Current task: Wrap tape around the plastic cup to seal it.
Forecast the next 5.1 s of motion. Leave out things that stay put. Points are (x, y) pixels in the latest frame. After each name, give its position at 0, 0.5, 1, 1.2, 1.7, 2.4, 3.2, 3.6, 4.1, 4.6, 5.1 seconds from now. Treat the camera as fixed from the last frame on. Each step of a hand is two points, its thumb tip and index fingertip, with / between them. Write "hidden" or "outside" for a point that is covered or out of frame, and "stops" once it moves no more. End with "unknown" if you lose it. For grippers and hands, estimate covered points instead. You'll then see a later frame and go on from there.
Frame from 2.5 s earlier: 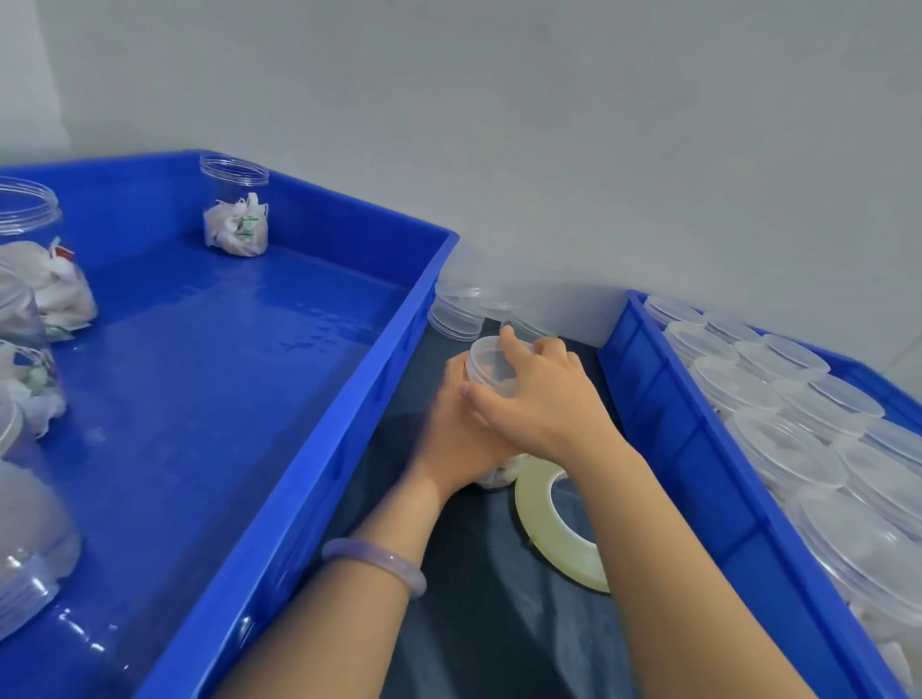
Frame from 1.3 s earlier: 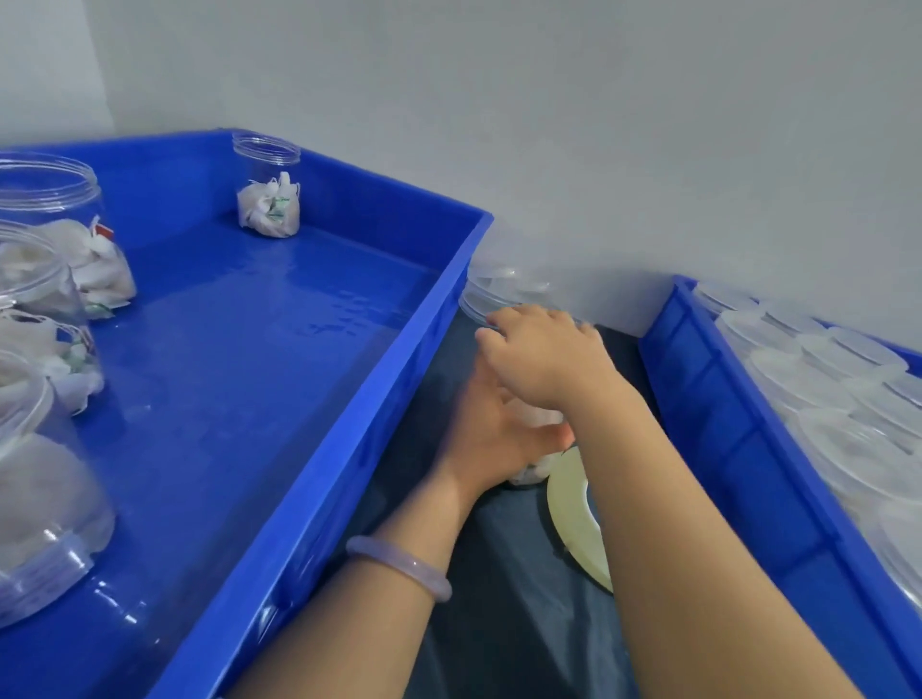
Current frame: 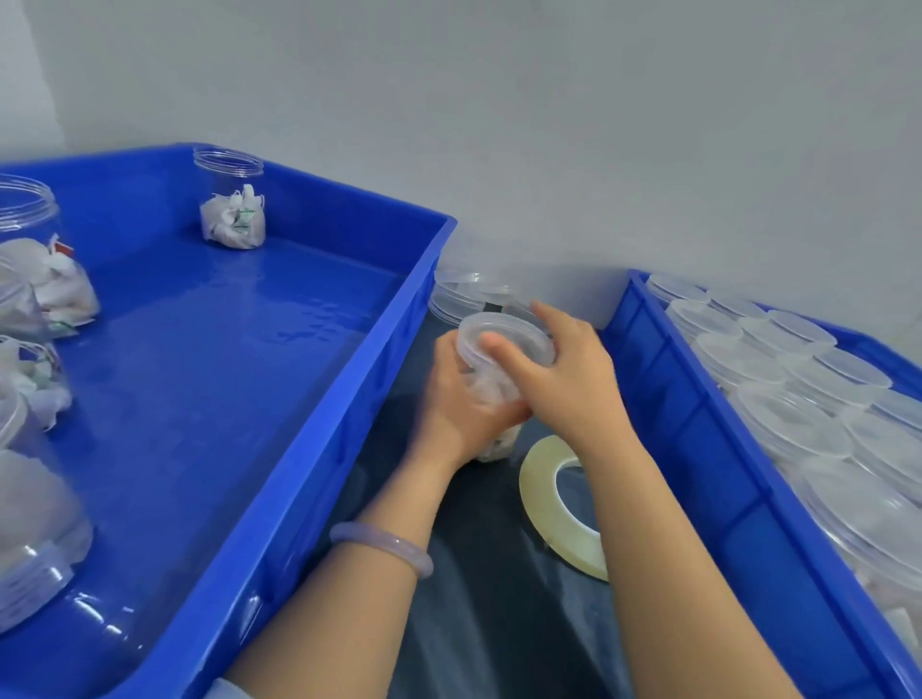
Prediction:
clear plastic cup with white packets: (494, 404) (498, 393) (498, 374) (498, 374) (498, 374) (498, 386) (500, 385) (499, 395) (512, 433) (499, 434) (508, 420)
clear round plastic lid: (504, 342) (510, 335) (507, 330) (507, 330) (507, 330) (510, 329) (510, 330) (504, 335) (520, 355) (516, 358) (530, 349)
yellowish tape roll: (573, 504) (578, 420) (585, 431) (586, 430) (581, 428) (599, 359) (575, 360) (583, 372) (631, 410) (632, 428) (635, 437)
left hand: (542, 399)/(489, 339) (524, 388)/(480, 365) (544, 437)/(542, 413) (525, 423)/(535, 419) (530, 419)/(533, 423) (534, 374)/(502, 309) (555, 377)/(496, 319) (538, 371)/(496, 316) (523, 371)/(502, 327) (544, 372)/(505, 330) (540, 352)/(501, 314)
right hand: (478, 337)/(519, 304) (555, 394)/(554, 420) (574, 434)/(548, 432) (548, 443)/(531, 427) (533, 447)/(554, 393) (545, 371)/(550, 382) (530, 360)/(545, 378) (547, 366)/(542, 372) (575, 371)/(550, 334) (552, 398)/(549, 352) (565, 368)/(546, 355)

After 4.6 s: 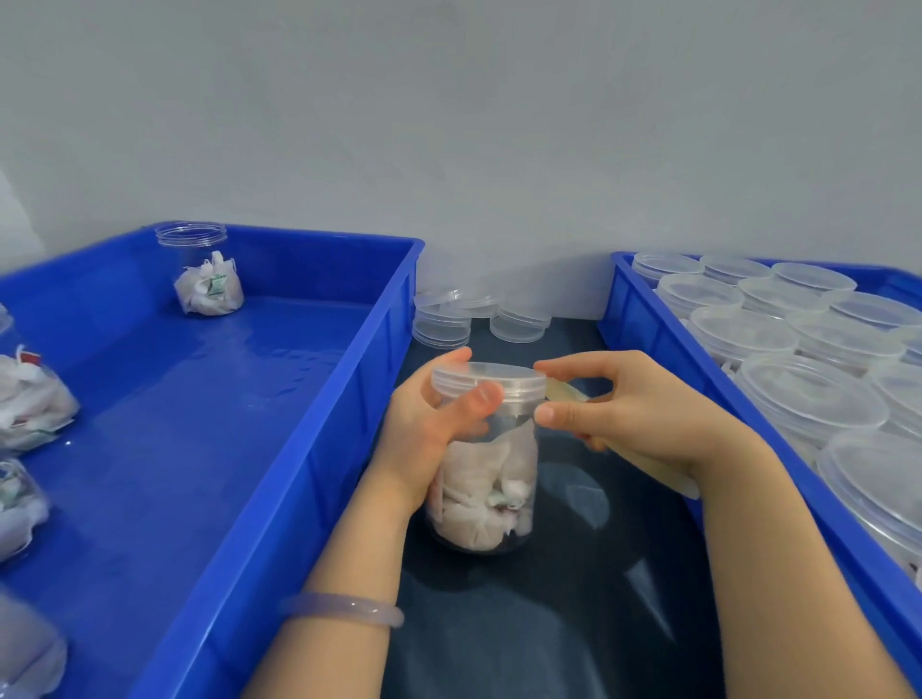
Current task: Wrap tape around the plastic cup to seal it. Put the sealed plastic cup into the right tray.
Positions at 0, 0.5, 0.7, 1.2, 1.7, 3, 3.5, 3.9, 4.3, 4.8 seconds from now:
clear plastic cup with white packets: (484, 466) (491, 450) (485, 449) (481, 456) (487, 459) (465, 466) (476, 448) (476, 430) (475, 413) (473, 411)
clear round plastic lid: (488, 380) (501, 368) (474, 362) (488, 373) (492, 370) (499, 386) (488, 370) (481, 358) (473, 347) (469, 350)
yellowish tape roll: (617, 440) (619, 452) (585, 449) (625, 448) (606, 464) (596, 467) (536, 409) (542, 443) (592, 471) (592, 471)
left hand: (508, 396)/(475, 350) (501, 375)/(466, 336) (512, 366)/(440, 331) (502, 371)/(481, 361) (548, 378)/(457, 310) (514, 450)/(503, 318) (494, 403)/(501, 373) (527, 387)/(495, 342) (436, 305)/(431, 312) (425, 332)/(446, 333)
right hand: (526, 420)/(521, 368) (529, 388)/(519, 371) (484, 394)/(482, 365) (517, 407)/(513, 371) (497, 424)/(504, 384) (522, 466)/(494, 376) (522, 433)/(530, 443) (505, 475)/(498, 459) (501, 412)/(519, 379) (517, 381)/(508, 368)

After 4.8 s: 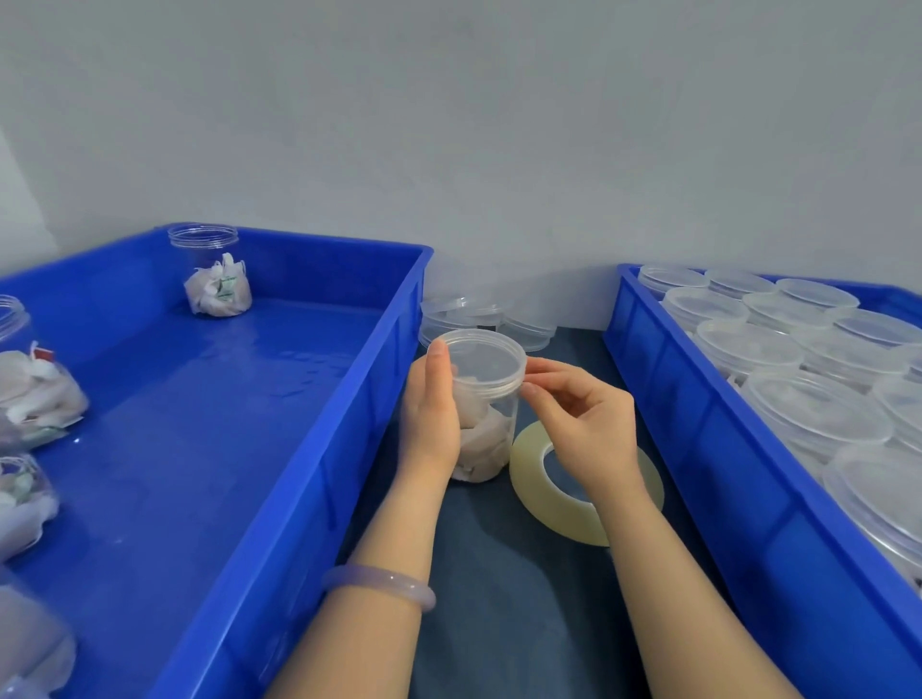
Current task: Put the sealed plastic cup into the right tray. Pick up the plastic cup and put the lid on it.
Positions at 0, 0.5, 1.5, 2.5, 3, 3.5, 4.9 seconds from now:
clear plastic cup with white packets: (481, 418) (481, 422) (489, 442) (488, 449) (509, 436) outside hidden
clear round plastic lid: (478, 357) (483, 360) (492, 377) (487, 385) (517, 360) outside hidden
clear plastic cup with white packets: (213, 272) (213, 272) (213, 272) (213, 272) (213, 272) hidden (193, 244)
left hand: (436, 339)/(456, 341) (438, 338)/(462, 343) (474, 320)/(494, 340) (462, 329)/(490, 330) (494, 331)/(553, 337) outside (234, 269)/(211, 228)
right hand: (526, 389)/(517, 376) (528, 396)/(525, 402) (525, 321)/(495, 349) (511, 343)/(489, 339) (560, 351)/(542, 324) unknown

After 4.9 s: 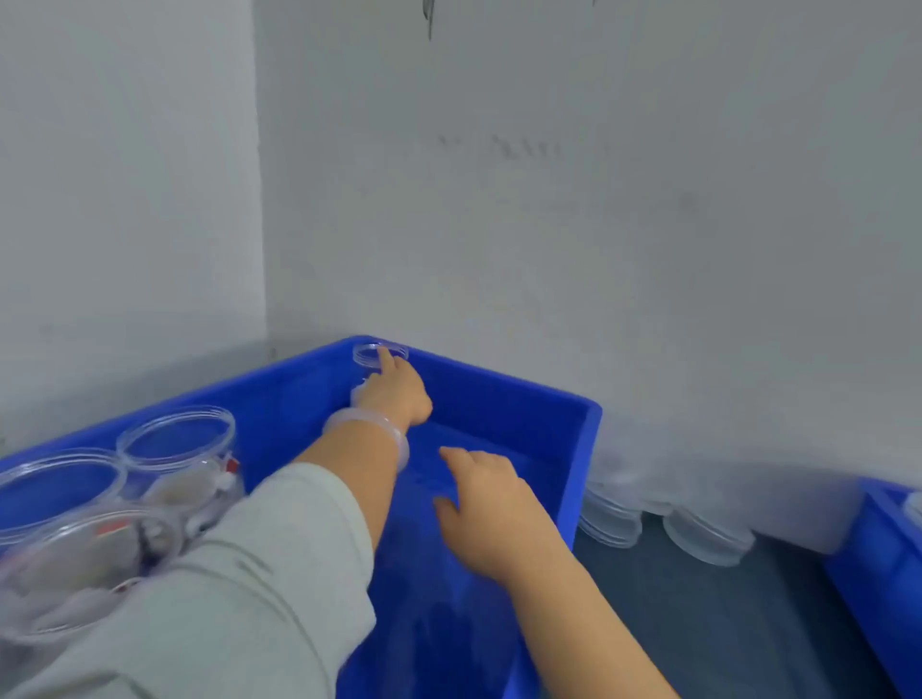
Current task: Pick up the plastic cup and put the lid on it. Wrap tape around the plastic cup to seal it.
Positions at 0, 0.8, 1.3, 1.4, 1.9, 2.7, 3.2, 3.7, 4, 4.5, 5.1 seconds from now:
clear plastic cup with white packets: (376, 375) (778, 487) outside outside outside outside outside outside outside outside outside
clear round plastic lid: hidden hidden (739, 558) (739, 558) (707, 532) outside (712, 695) outside outside outside (733, 652)
left hand: (401, 399)/(391, 355) (797, 359)/(739, 376) (692, 596)/(679, 564) (682, 599)/(684, 564) (683, 620)/(672, 564) (608, 611)/(724, 659) (615, 642)/outside (609, 637)/outside (626, 628)/(698, 670) (632, 625)/(694, 674) outside
right hand: (443, 491)/(449, 449) (652, 438)/(795, 391) (757, 693)/(723, 645) (761, 610)/(740, 579) (684, 517)/(727, 517) outside/(621, 637) (627, 684)/(637, 588) outside/(696, 689) outside/(667, 614) outside/(680, 602) outside

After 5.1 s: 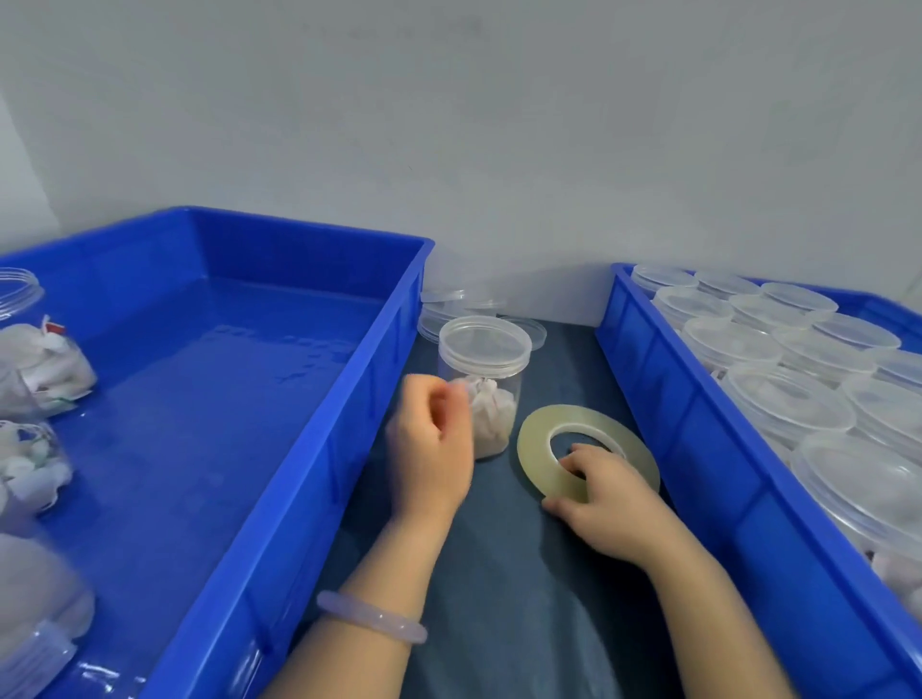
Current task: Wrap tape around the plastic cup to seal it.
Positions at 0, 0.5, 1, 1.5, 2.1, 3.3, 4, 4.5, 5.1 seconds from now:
yellowish tape roll: (586, 457) (572, 424) (569, 427) (572, 420) (560, 349) (563, 360) (590, 411) (619, 394) (582, 401)
clear plastic cup with white packets: (483, 395) (483, 395) (483, 395) (483, 395) (489, 380) (490, 396) (490, 413) (531, 402) (487, 414)
clear round plastic lid: (484, 343) (484, 343) (484, 343) (484, 343) (487, 336) (488, 339) (491, 349) (524, 324) (486, 347)
left hand: (463, 385)/(458, 399) (539, 441)/(531, 407) (520, 417)/(529, 419) (520, 428)/(533, 441) (543, 411)/(515, 340) (496, 371)/(492, 341) (526, 381)/(484, 351) (539, 372)/(508, 324) (530, 374)/(499, 315)
right hand: (538, 495)/(555, 480) (532, 460)/(539, 419) (534, 451)/(538, 419) (547, 431)/(554, 388) (525, 366)/(529, 373) (530, 368)/(526, 336) (532, 391)/(518, 340) (556, 352)/(546, 295) (531, 390)/(525, 325)

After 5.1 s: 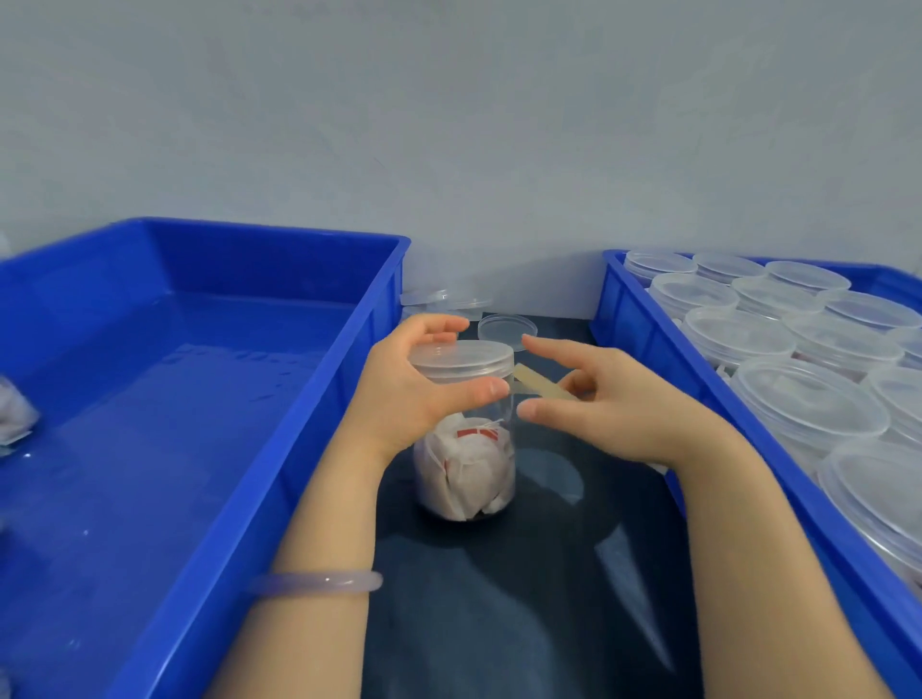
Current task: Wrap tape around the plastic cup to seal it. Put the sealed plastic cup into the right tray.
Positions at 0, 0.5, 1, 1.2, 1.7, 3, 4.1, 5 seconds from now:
yellowish tape roll: (576, 406) (586, 409) (585, 412) (592, 408) (587, 421) (548, 414) (548, 417) (583, 481)
clear plastic cup with white packets: (464, 440) (485, 456) (475, 458) (482, 461) (482, 470) (482, 455) (489, 458) (468, 441)
clear round plastic lid: (461, 359) (483, 355) (474, 371) (480, 370) (478, 379) hidden hidden (467, 371)
left hand: (512, 388)/(474, 321) (524, 415)/(507, 310) (528, 406)/(499, 307) (534, 417)/(497, 310) (544, 436)/(529, 358) (525, 411)/(528, 375) (518, 389)/(506, 357) (405, 331)/(446, 333)
right hand: (513, 407)/(506, 329) (540, 387)/(514, 303) (513, 403)/(503, 328) (546, 397)/(521, 351) (520, 412)/(496, 343) (531, 448)/(522, 381) (557, 443)/(541, 431) (510, 397)/(507, 367)

